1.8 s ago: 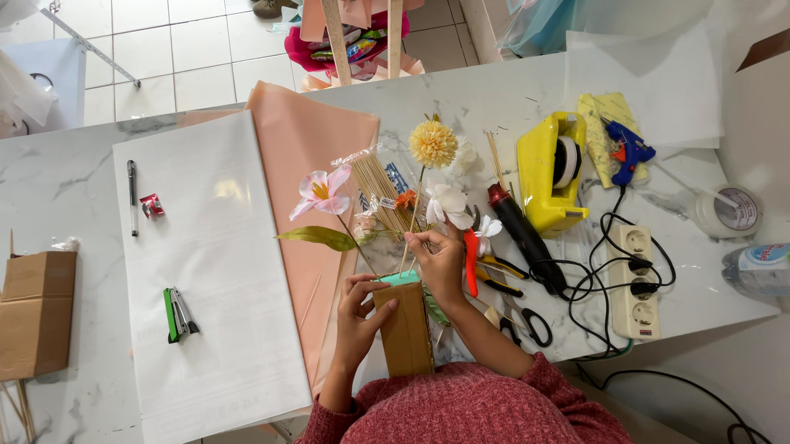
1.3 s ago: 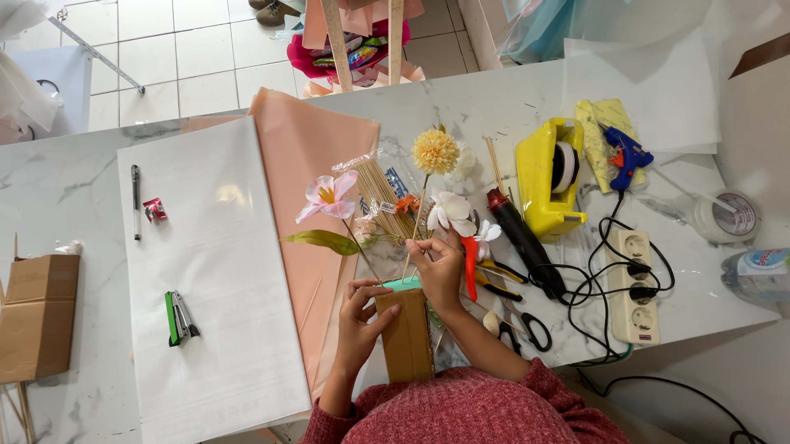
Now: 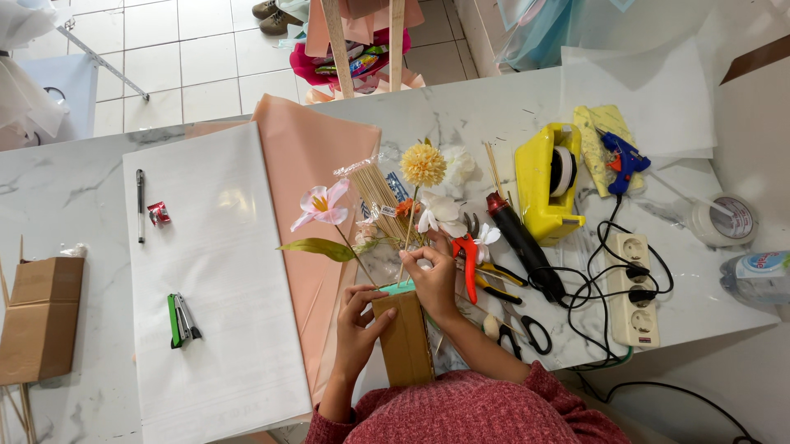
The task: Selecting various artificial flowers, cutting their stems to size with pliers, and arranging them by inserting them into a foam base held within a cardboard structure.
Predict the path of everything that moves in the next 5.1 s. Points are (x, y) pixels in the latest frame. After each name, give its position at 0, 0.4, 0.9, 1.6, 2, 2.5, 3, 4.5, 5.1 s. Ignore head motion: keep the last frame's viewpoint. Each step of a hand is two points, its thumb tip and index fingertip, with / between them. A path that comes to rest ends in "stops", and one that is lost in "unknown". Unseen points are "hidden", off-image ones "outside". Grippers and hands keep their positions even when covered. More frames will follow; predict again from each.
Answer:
cardboard holder with green foam and flowers: (402, 334) (386, 326) (359, 326) (392, 314) (391, 316) (392, 316) (393, 316) (375, 313) (393, 320)
yellow pompom flower: (423, 164) (375, 152) (353, 160) (391, 155) (387, 157) (389, 157) (388, 157) (346, 156) (386, 162)
pale pink blossom sprig: (367, 233) (367, 233) (367, 233) (367, 233) (367, 233) (367, 233) (367, 233) (397, 211) (383, 200)
small orange flower sprig: (406, 208) (406, 208) (406, 208) (406, 208) (406, 208) (406, 208) (406, 208) (431, 200) (447, 224)
left hand: (392, 310)/(387, 299) (365, 301)/(358, 286) (339, 291)/(326, 281) (374, 283)/(360, 268) (371, 287)/(353, 270) (374, 286)/(355, 267) (378, 288)/(356, 267) (354, 289)/(325, 274) (371, 290)/(348, 272)
right hand: (403, 251)/(405, 264) (425, 246)/(418, 232) (415, 259)/(409, 247) (480, 249)/(481, 229) (494, 244)/(493, 221) (513, 239)/(505, 226) (484, 235)/(489, 213) (439, 244)/(442, 242) (421, 234)/(424, 230)

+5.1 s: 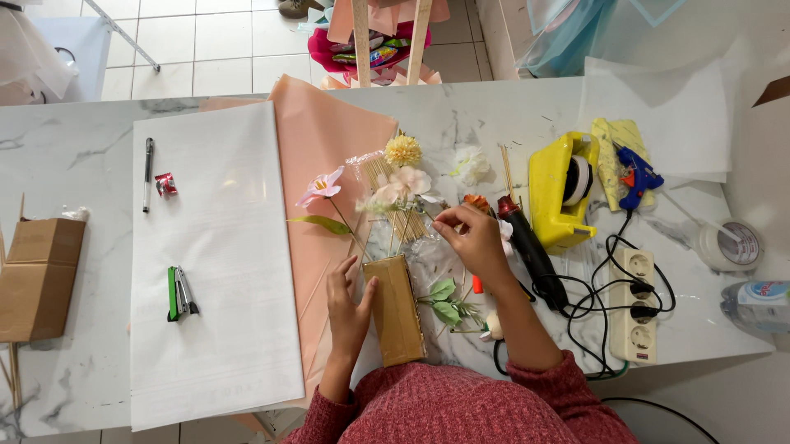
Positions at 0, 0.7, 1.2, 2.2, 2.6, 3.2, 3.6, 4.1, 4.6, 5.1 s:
pale pink blossom sprig: (400, 189) (443, 143) (414, 181) (377, 158) (382, 160) (371, 160) (364, 163) (323, 156) (314, 175) (320, 174)
orange-handled cutting pliers: (478, 274) (478, 274) (478, 274) (499, 244) (497, 245) (497, 243) (509, 242) (487, 273) (470, 264) (476, 264)
left hand: (376, 279)/(355, 259) (450, 251)/(449, 242) (439, 272)/(436, 269) (418, 247)/(417, 245) (415, 243)/(416, 243) (412, 239)/(414, 240) (409, 237)/(411, 233) (396, 205)/(401, 205) (395, 211)/(400, 211) (398, 213)/(403, 214)
right hand: (433, 227)/(436, 223) (446, 211)/(449, 208) (444, 250)/(440, 246) (477, 270)/(485, 247) (478, 269)/(505, 248) (501, 251)/(498, 249) (472, 251)/(475, 260) (464, 300)/(454, 244) (458, 287)/(459, 247) (458, 278)/(450, 227)

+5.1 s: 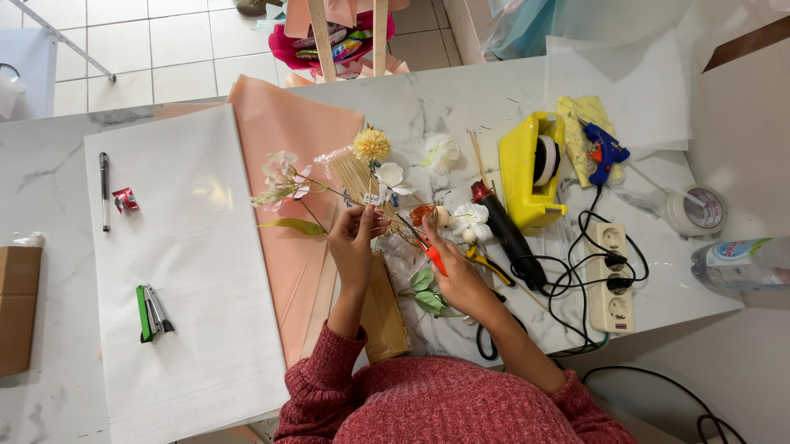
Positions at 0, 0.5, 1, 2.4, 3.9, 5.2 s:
pale pink blossom sprig: (281, 174) (289, 177) (292, 176) (307, 163) (309, 170) (323, 169)
left hand: (368, 208)/(373, 209) (376, 212)/(381, 211) (378, 213)/(383, 213) (387, 211)/(389, 212) (391, 216)/(394, 216) (397, 212)/(400, 214)
right hand: (435, 269)/(422, 218) (423, 258)/(416, 212) (420, 248)/(411, 222) (432, 252)/(419, 230) (440, 254)/(425, 231) (422, 262)/(431, 268)

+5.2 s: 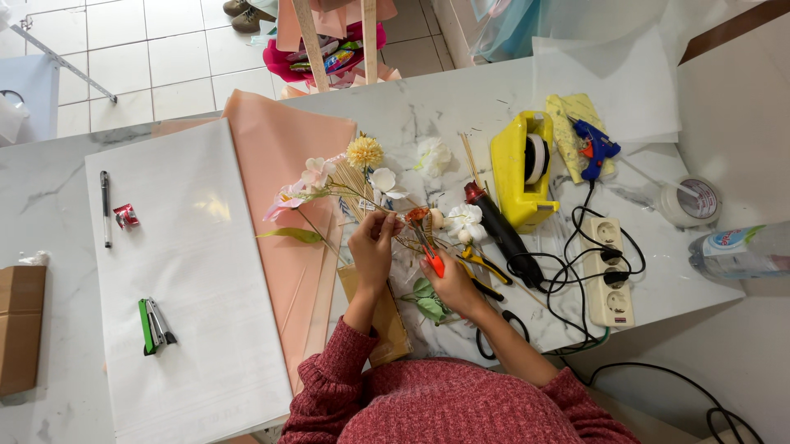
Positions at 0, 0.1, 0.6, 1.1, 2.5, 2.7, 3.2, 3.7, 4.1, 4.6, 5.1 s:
yellow pompom flower: (364, 153) (364, 153) (364, 153) (364, 153) (380, 154) (384, 151) (390, 153) (393, 152) (401, 155) (392, 150) (399, 154)
pale pink blossom sprig: (316, 176) (319, 176) (319, 159) (314, 173) (329, 155) (331, 160) (330, 166) (334, 168) (347, 174) (347, 181) (347, 184)
orange-handled cutting pliers: (433, 259) (435, 260) (438, 257) (445, 242) stops
left hand: (391, 216)/(394, 218) (393, 217)/(395, 218) (388, 215)/(389, 215) (373, 244)/(372, 243) (370, 286)/(361, 272) (372, 286)/(362, 272) (374, 293)/(363, 279) stops
right hand: (419, 264)/(428, 270) (418, 263)/(428, 269) (421, 271)/(438, 242) (382, 256)/(376, 250) (371, 242)/(367, 236) (367, 246)/(364, 241) (367, 256)/(366, 253) (365, 250)/(370, 252) (368, 255)/(379, 263) (366, 253)/(371, 252) (370, 256)/(374, 258)

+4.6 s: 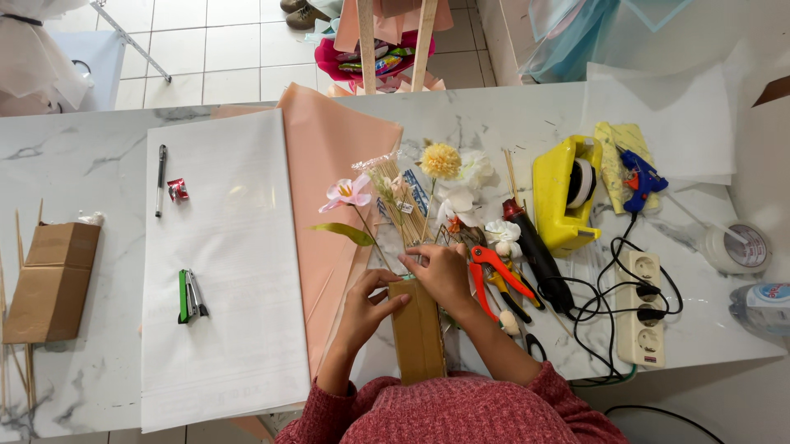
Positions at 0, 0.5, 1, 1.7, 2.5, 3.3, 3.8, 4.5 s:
cardboard holder with green foam and flowers: (417, 331) (418, 332) (417, 328) (417, 328) (415, 329) (414, 327) (417, 331) (389, 310)
yellow pompom flower: (441, 160) (446, 164) (441, 161) (440, 164) (437, 165) (431, 162) (435, 164) (375, 154)
pale pink blossom sprig: (394, 185) (393, 188) (392, 188) (396, 204) (392, 200) (389, 192) (392, 194) (337, 187)
left hand: (410, 298)/(399, 282) (411, 299)/(400, 284) (410, 298)/(400, 283) (410, 296)/(400, 282) (407, 297)/(397, 283) (406, 294)/(396, 280) (408, 297)/(396, 284) (368, 274)/(359, 260)
right hand: (404, 258)/(408, 257) (406, 260)/(409, 263) (408, 225)/(411, 210) (405, 223)/(402, 216) (400, 221)/(400, 215) (409, 230)/(412, 208) (405, 267)/(411, 270) (455, 245)/(455, 233)

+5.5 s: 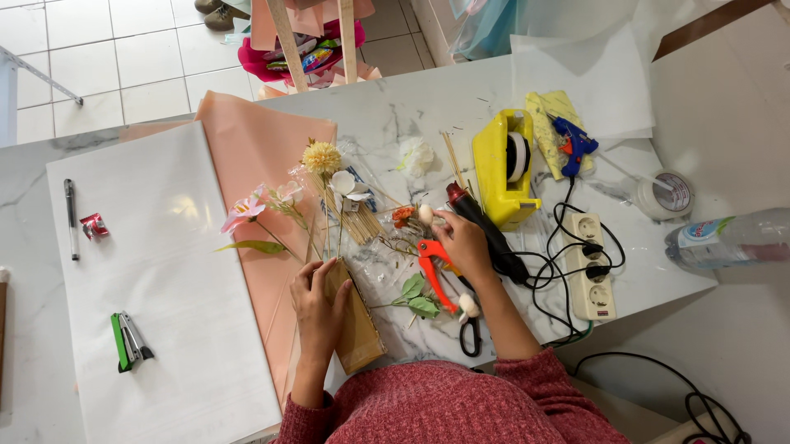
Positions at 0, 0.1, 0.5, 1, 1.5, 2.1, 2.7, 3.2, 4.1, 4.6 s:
orange-handled cutting pliers: (431, 252) (431, 252) (431, 252) (431, 252) (431, 252) (431, 252) (431, 252) (431, 252) (400, 273) (397, 278)
large white flower: (442, 218) (442, 218) (442, 218) (443, 226) (417, 213) (373, 211) (345, 193) (321, 186) (302, 184) (318, 199)
peach rosebud stem: (425, 213) (425, 214) (411, 193) stops
left hand: (349, 282)/(335, 259) (348, 283)/(335, 261) (345, 284)/(334, 264) (346, 281)/(333, 261) (391, 255)/(385, 230) (370, 218)/(364, 220) (374, 227)/(338, 215) (362, 222)/(363, 213) (341, 234)/(341, 229) (354, 245)/(352, 240)
right hand: (433, 229)/(432, 214) (428, 230)/(433, 210) (430, 221)/(432, 188) (454, 215)/(450, 207) (431, 202)/(431, 192) (404, 216)/(406, 203) (383, 226)/(383, 219) (364, 232)/(364, 223) (412, 293)/(425, 253) (428, 262)/(427, 253)

